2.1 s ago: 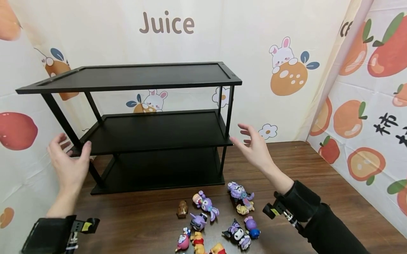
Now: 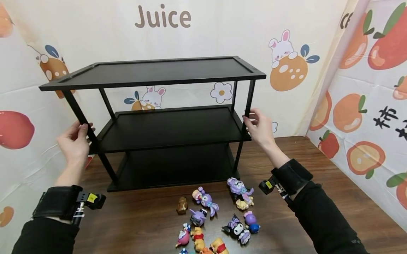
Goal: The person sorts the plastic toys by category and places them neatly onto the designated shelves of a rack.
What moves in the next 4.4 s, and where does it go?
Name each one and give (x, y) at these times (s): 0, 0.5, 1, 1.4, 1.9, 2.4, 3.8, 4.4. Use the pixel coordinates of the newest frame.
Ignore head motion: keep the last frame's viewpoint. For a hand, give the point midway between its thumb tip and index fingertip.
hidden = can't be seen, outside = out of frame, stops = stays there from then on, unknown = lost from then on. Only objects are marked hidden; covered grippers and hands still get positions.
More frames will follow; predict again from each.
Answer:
black three-tier rack: (170, 128) (191, 130) (206, 129) stops
left hand: (82, 121) (104, 125) (124, 125) (130, 124) stops
right hand: (245, 115) (271, 115) (285, 114) (290, 114) (292, 118) (285, 141) (240, 187) (242, 188)

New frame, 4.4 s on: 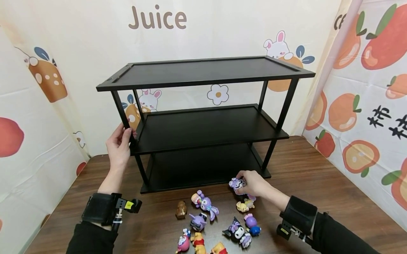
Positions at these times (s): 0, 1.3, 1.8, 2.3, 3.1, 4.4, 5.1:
fluffy purple figure with bunny-ear hat: (238, 186) (253, 193) (254, 192) (263, 191) (261, 185) (261, 173) (276, 139)
right hand: (237, 187) (257, 196) (247, 193) (246, 183) (264, 177) (261, 175) (275, 143)

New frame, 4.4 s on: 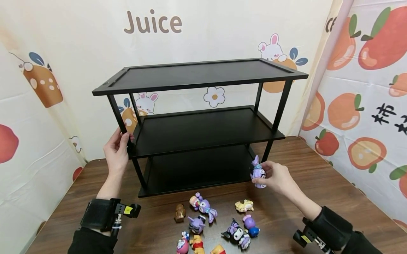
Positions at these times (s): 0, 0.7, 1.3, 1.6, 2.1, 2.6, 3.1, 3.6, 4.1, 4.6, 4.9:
fluffy purple figure with bunny-ear hat: (258, 174) (272, 140) (284, 74) (282, 51) (273, 53) (275, 54) stops
right hand: (258, 175) (271, 143) (283, 77) (281, 53) (272, 52) (274, 54) (276, 54) (277, 53) (293, 54) (259, 123) (236, 162)

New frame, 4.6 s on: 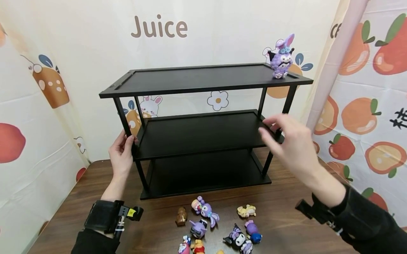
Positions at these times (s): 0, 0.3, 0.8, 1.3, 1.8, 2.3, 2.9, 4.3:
purple rabbit figure with cake: (205, 209) (205, 209) (205, 209) (205, 209) (206, 208) (212, 206) (226, 199) (229, 196)
right hand: (264, 126) (240, 166) (218, 201) (210, 209) (205, 209) (211, 209) (229, 197) (228, 195)

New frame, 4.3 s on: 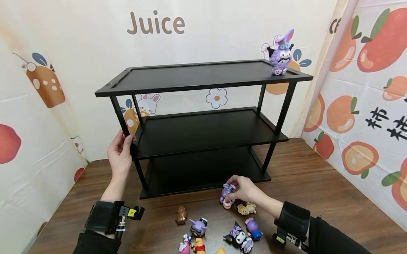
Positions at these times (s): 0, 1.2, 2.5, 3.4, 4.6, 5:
purple rabbit figure with cake: (228, 195) (236, 181) (253, 58) (242, 57) (237, 59) (238, 58)
right hand: (227, 194) (236, 181) (253, 58) (242, 51) (239, 53) (252, 41)

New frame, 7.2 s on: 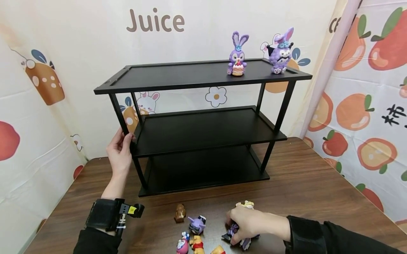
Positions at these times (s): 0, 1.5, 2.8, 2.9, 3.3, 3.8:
black-hooded Kuromi figure in purple dress: (237, 235) (229, 216) (221, 168) (219, 157) (201, 102) (186, 61)
right hand: (230, 239) (226, 221) (220, 168) (218, 156) (200, 101) (185, 64)

